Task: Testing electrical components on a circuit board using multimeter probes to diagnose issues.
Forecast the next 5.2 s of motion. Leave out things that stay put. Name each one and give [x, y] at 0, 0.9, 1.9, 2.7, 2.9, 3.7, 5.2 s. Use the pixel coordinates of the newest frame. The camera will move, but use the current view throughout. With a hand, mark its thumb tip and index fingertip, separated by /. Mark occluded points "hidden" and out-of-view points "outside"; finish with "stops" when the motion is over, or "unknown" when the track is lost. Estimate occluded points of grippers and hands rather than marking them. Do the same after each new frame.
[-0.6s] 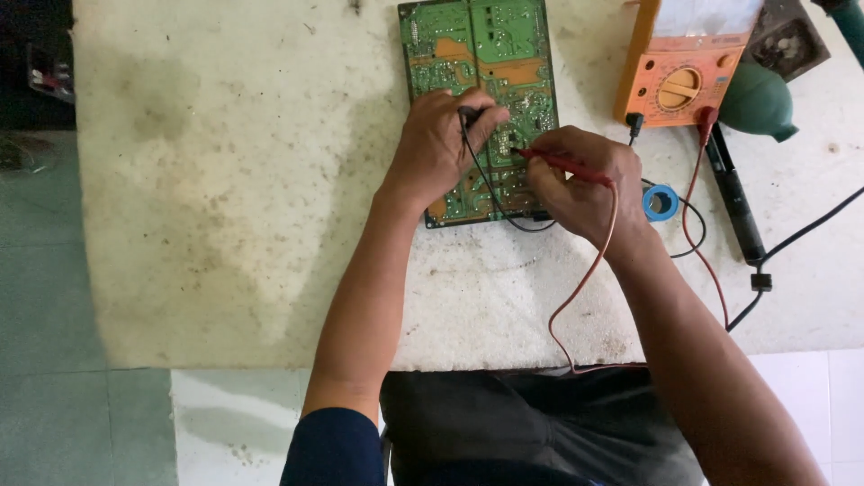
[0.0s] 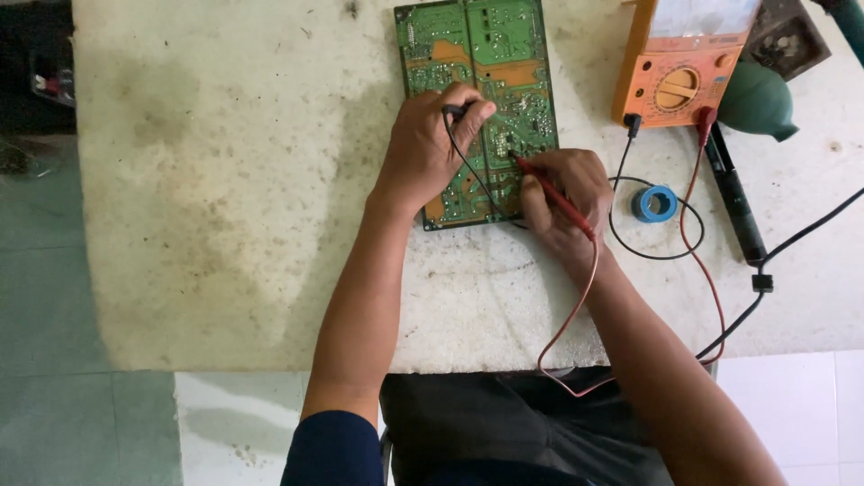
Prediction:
black multimeter probe: [460, 111] [459, 113] [458, 111] [455, 112] [454, 112] [454, 113] [393, 100]
red multimeter probe: [555, 196] [548, 200] [541, 201] [540, 197] [541, 197] [544, 199] [582, 179]
left hand: [490, 106]/[482, 116] [494, 109]/[481, 122] [492, 110]/[481, 121] [498, 109]/[482, 122] [492, 106]/[478, 120] [490, 103]/[478, 122] [400, 76]/[415, 64]
right hand: [530, 178]/[528, 169] [522, 178]/[524, 168] [515, 175]/[516, 172] [512, 178]/[514, 166] [514, 177]/[517, 166] [517, 174]/[518, 162] [580, 138]/[586, 107]

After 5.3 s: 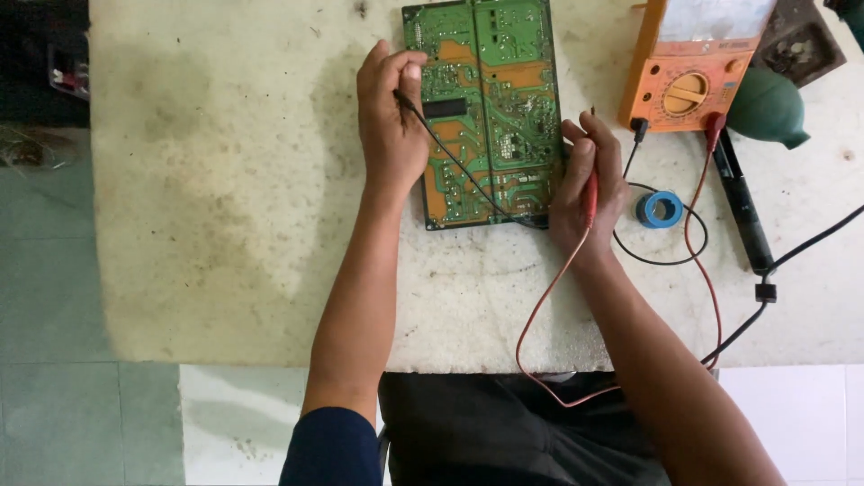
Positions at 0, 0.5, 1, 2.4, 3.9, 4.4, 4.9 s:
black multimeter probe: [401, 97] [366, 123] stops
left hand: [411, 73]/[427, 62] [362, 84]/[365, 56] [359, 86]/[366, 59] [359, 84]/[362, 55] stops
right hand: [587, 143]/[586, 120] [591, 157]/[584, 134] stops

